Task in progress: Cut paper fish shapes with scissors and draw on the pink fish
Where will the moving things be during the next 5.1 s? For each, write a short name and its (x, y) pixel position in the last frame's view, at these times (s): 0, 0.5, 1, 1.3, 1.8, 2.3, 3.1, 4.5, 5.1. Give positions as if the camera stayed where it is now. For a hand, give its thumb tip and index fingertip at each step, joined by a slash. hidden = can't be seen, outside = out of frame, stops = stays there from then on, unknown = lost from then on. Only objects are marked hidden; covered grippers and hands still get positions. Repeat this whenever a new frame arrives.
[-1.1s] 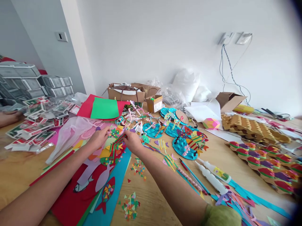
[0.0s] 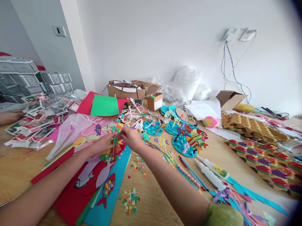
pink paper fish with red and green strips: (117, 138) (117, 139) (117, 139) (117, 140) (116, 141) (117, 141) (115, 143) (150, 161) (178, 180)
left hand: (113, 145)/(119, 137) (113, 145)/(120, 138) (113, 144)/(121, 144) (113, 144)/(121, 144) (111, 144)/(119, 144) (114, 144)/(120, 144) (113, 143)/(119, 144) (151, 154)/(152, 154) (177, 173)/(172, 173)
right hand: (122, 135)/(120, 134) (123, 137)/(120, 136) (123, 137)/(121, 136) (122, 137)/(120, 137) (119, 140)/(118, 140) (122, 138)/(119, 137) (119, 141)/(116, 141) (159, 157)/(160, 154) (199, 192)/(192, 185)

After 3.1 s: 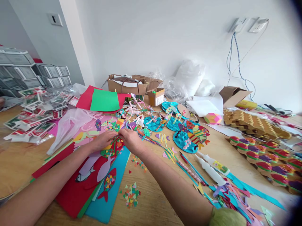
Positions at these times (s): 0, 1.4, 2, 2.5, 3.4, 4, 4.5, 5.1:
pink paper fish with red and green strips: (116, 138) (152, 157) (181, 176) (190, 191) (199, 188) (212, 209) (222, 225) outside
left hand: (114, 139)/(120, 139) (153, 150)/(154, 150) (180, 170)/(174, 169) (196, 180)/(195, 181) (160, 175)/(162, 175) (124, 189)/(128, 175) (129, 195)/(131, 180) (139, 175)/(140, 171)
right hand: (120, 136)/(117, 136) (161, 154)/(163, 150) (203, 189)/(196, 181) (200, 194)/(197, 189) (215, 190)/(215, 191) (231, 210)/(231, 214) (241, 225)/outside outside

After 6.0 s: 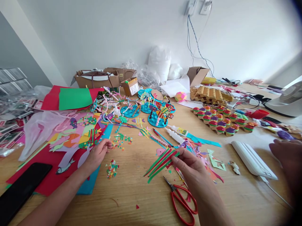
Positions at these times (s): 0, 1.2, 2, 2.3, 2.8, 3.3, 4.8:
left hand: (110, 146)/(113, 145) (114, 145)/(119, 143) (114, 145)/(120, 143) (111, 159)/(121, 153) (107, 162)/(118, 155) (109, 152)/(118, 146) (106, 155)/(115, 151)

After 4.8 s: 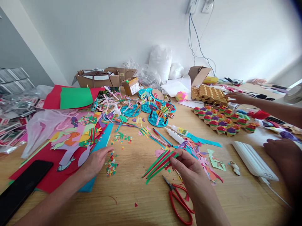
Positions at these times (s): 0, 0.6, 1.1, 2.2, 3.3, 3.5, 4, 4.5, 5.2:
pink paper fish with red and green strips: (160, 163) (158, 160) (141, 154) (138, 158) (135, 135) (138, 136) (144, 141) (144, 131) (140, 132)
red-handled scissors: (177, 196) (177, 196) (177, 196) (177, 196) (175, 195) (181, 182) (178, 147) (174, 139) (161, 162)
left hand: (106, 153)/(114, 149) (110, 155)/(114, 154) (139, 149)/(141, 143) (136, 148)/(142, 150) (138, 139)/(138, 132) (140, 141)/(139, 135) (148, 144)/(150, 135) (144, 135)/(144, 128) (148, 137)/(145, 137)
right hand: (170, 157)/(170, 161) (167, 154)/(167, 157) (147, 149)/(147, 153) (148, 146)/(149, 150) (179, 200)/(177, 199) (173, 185)/(176, 183) (159, 148)/(165, 143) (156, 135)/(163, 135) (153, 152)/(155, 159)

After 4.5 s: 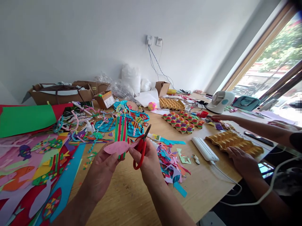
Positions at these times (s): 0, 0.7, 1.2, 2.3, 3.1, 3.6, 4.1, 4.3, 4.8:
pink paper fish with red and green strips: (118, 146) (113, 149) (113, 149) (117, 151) (116, 152) (117, 156) (119, 158) stops
red-handled scissors: (141, 149) (136, 173) (134, 181) (135, 181) (135, 182) stops
left hand: (118, 150)/(118, 143) (121, 151)/(119, 152) (122, 151)/(118, 151) (125, 155)/(123, 156) (124, 156)/(122, 158) (124, 160)/(122, 163) (125, 163)/(123, 167) stops
right hand: (129, 148)/(136, 146) (129, 166)/(133, 172) (125, 173)/(130, 184) (125, 174)/(130, 186) (126, 176)/(133, 187) (126, 177)/(127, 188) (126, 175)/(129, 190) stops

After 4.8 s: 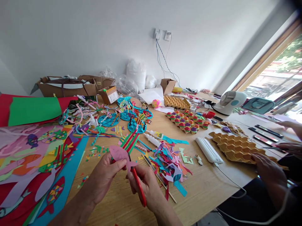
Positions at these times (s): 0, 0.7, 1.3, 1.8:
pink paper fish with red and green strips: (121, 153) (122, 154) (121, 158) (120, 160)
right hand: (127, 170)/(130, 185) (127, 171)/(131, 186) (126, 176)/(131, 189) (126, 177)/(129, 191)

